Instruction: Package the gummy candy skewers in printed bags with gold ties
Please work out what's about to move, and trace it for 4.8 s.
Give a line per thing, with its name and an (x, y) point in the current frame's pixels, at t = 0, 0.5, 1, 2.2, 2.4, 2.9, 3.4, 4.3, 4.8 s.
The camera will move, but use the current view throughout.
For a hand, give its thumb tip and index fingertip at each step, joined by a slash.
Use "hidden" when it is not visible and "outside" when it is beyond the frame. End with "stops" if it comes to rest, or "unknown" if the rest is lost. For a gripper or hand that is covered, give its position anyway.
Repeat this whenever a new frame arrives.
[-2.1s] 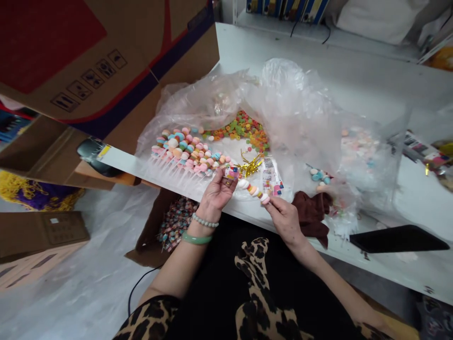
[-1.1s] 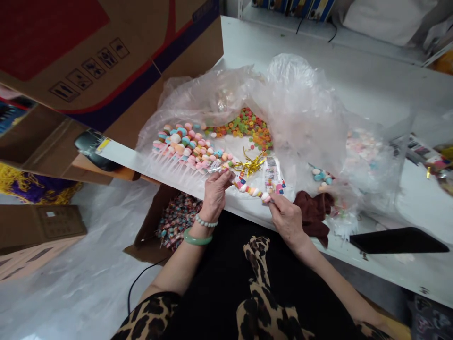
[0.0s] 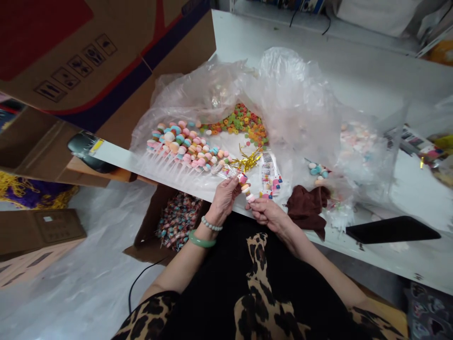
pastel candy skewer: (246, 188) (245, 185) (246, 186) (254, 164) (258, 162) (251, 166) (248, 163) (260, 175) (260, 161)
clear printed candy bag: (233, 173) (230, 175) (229, 174) (234, 170) (237, 173) (234, 174) (237, 176) (222, 169) (238, 171)
left hand: (240, 177)/(241, 179) (239, 178)/(241, 183) (234, 175)/(232, 173) (237, 164)/(235, 166) (241, 168)/(244, 172) (237, 168)/(239, 170) (247, 174)/(243, 178) (225, 162)/(226, 165) (249, 174)/(249, 178)
right hand: (250, 204)/(250, 209) (258, 195)/(254, 197) (253, 196)/(257, 208) (250, 180)/(254, 183) (252, 177)/(255, 183) (248, 181)/(250, 188) (247, 181)/(250, 185) (258, 192)/(259, 195) (252, 178)/(255, 182)

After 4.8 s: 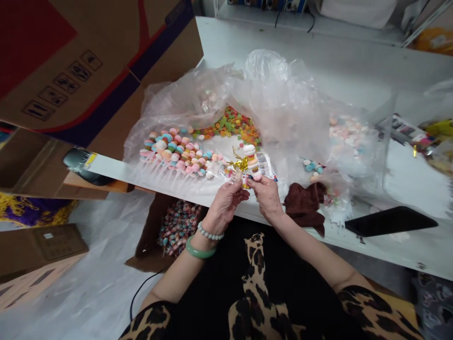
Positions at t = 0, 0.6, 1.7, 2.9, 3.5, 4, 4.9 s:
pastel candy skewer: (253, 162) (260, 174) (245, 188) (236, 187) stops
clear printed candy bag: (231, 174) (221, 171) (225, 177) (223, 180) (213, 180) (220, 179) (225, 182)
left hand: (242, 177)/(243, 180) (223, 168)/(226, 173) (232, 178)/(235, 180) (233, 185)/(235, 184) (213, 174)/(212, 178) (228, 179)/(226, 180) (233, 182)/(235, 188)
right hand: (246, 179)/(250, 183) (264, 190)/(262, 195) (255, 201)/(251, 204) (245, 197)/(243, 203) (250, 195)/(244, 195) (248, 197)/(243, 200) (244, 197)/(241, 201)

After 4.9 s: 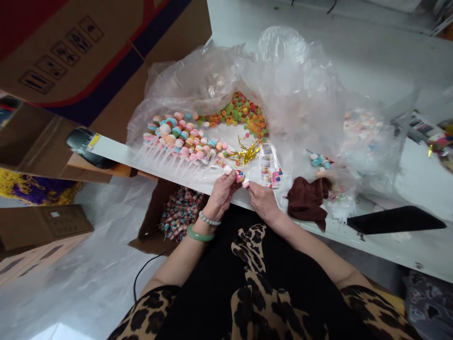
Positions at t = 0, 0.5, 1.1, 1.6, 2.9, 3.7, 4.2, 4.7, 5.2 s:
clear printed candy bag: (229, 171) (224, 168) (226, 173) (224, 173) (229, 166) (229, 168) (230, 166) (233, 162) (232, 159)
left hand: (237, 171)/(238, 178) (226, 162)/(227, 161) (230, 165)/(229, 168) (229, 166)/(227, 169) (231, 162)/(233, 165) (232, 164)/(235, 169) (236, 166)/(237, 172) (237, 166)/(243, 170) (243, 171)/(239, 179)
right hand: (247, 187)/(243, 191) (246, 191)/(242, 195) (254, 189)/(253, 195) (252, 189)/(252, 193) (246, 184)/(247, 187) (243, 181)/(247, 187) (247, 175)/(249, 182) (246, 182)/(244, 187) (251, 182)/(249, 186)

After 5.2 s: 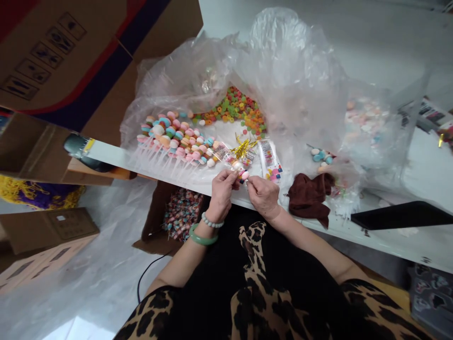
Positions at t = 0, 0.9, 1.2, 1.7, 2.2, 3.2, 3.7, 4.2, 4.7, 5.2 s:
pastel candy skewer: (239, 169) (239, 172) (238, 173) (236, 178) (235, 179) (238, 171) (237, 173) stops
clear printed candy bag: (229, 159) (231, 165) (230, 167) (226, 169) (226, 169) (229, 163) (229, 167) (225, 169) stops
left hand: (241, 170)/(237, 179) (237, 165)/(232, 169) (238, 166)/(236, 168) (235, 164)/(230, 170) (235, 162)/(231, 173) (244, 169)/(238, 167) (229, 159)/(233, 162) (230, 161)/(228, 166) (224, 156)/(224, 161) (225, 156)/(225, 162)
right hand: (250, 181)/(248, 185) (246, 181)/(248, 188) (244, 183)/(244, 188) (241, 179)/(245, 188) (240, 183)/(243, 190) (244, 175)/(245, 184) (246, 180)/(247, 183) (244, 183)/(244, 186) stops

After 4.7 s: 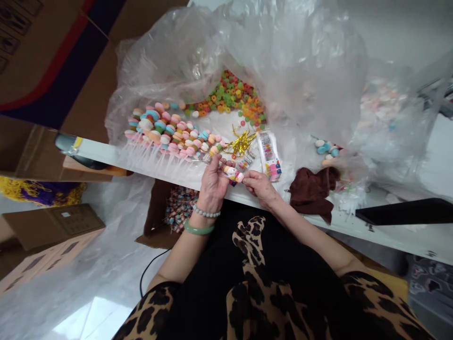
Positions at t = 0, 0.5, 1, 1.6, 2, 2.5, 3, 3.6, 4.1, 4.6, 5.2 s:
pastel candy skewer: (231, 172) (233, 173) (239, 165) (240, 166) (238, 168) (237, 169) (241, 168) (238, 164) (233, 165) (226, 165) (199, 172)
clear printed candy bag: (223, 167) (224, 167) (231, 156) (232, 159) (231, 161) (231, 162) (232, 158) (233, 158) (229, 161) (223, 160) (195, 169)
left hand: (220, 152)/(220, 157) (221, 152)/(222, 159) (244, 175)/(240, 180) (236, 166)/(232, 170) (227, 158)/(232, 158) (231, 157)/(237, 160) (243, 162)/(245, 165) (247, 163)/(245, 165) (245, 171)/(243, 182) (241, 171)/(238, 175) (219, 184)/(225, 187)
right hand: (241, 179)/(244, 181) (241, 181)/(245, 182) (246, 173)/(249, 178) (250, 174)/(251, 179) (245, 177)/(243, 167) (247, 179)/(240, 178) (247, 174)/(249, 175) (245, 172)/(246, 177) (247, 173)/(243, 171) (242, 184)/(239, 185) (222, 198)/(224, 203)

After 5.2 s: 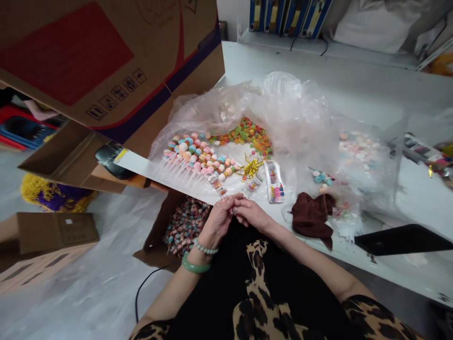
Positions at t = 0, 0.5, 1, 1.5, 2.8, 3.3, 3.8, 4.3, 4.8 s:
pastel candy skewer: (218, 185) (214, 189) (220, 181) (213, 172) (250, 173) (251, 180) (249, 179) (251, 180) (257, 227)
clear printed candy bag: (216, 182) (211, 187) (219, 177) (215, 167) (251, 168) (253, 176) (252, 175) (253, 176) (261, 231)
gold twist tie: hidden hidden hidden (246, 162) (251, 184) (248, 191) (250, 189) (247, 191) (245, 208)
left hand: (234, 195)/(237, 200) (233, 191)/(238, 189) (231, 191)/(233, 199) (215, 182)/(214, 191) (248, 186)/(249, 189) (251, 190)/(247, 198) (246, 187)/(241, 194) (253, 188)/(246, 197) (247, 216)/(240, 218)
right hand: (233, 209)/(235, 214) (231, 199)/(232, 203) (229, 186)/(230, 181) (245, 153)/(246, 156) (258, 185)/(256, 188) (255, 192)/(251, 194) (256, 193)/(250, 195) (252, 192)/(251, 195) (247, 219)/(245, 223)

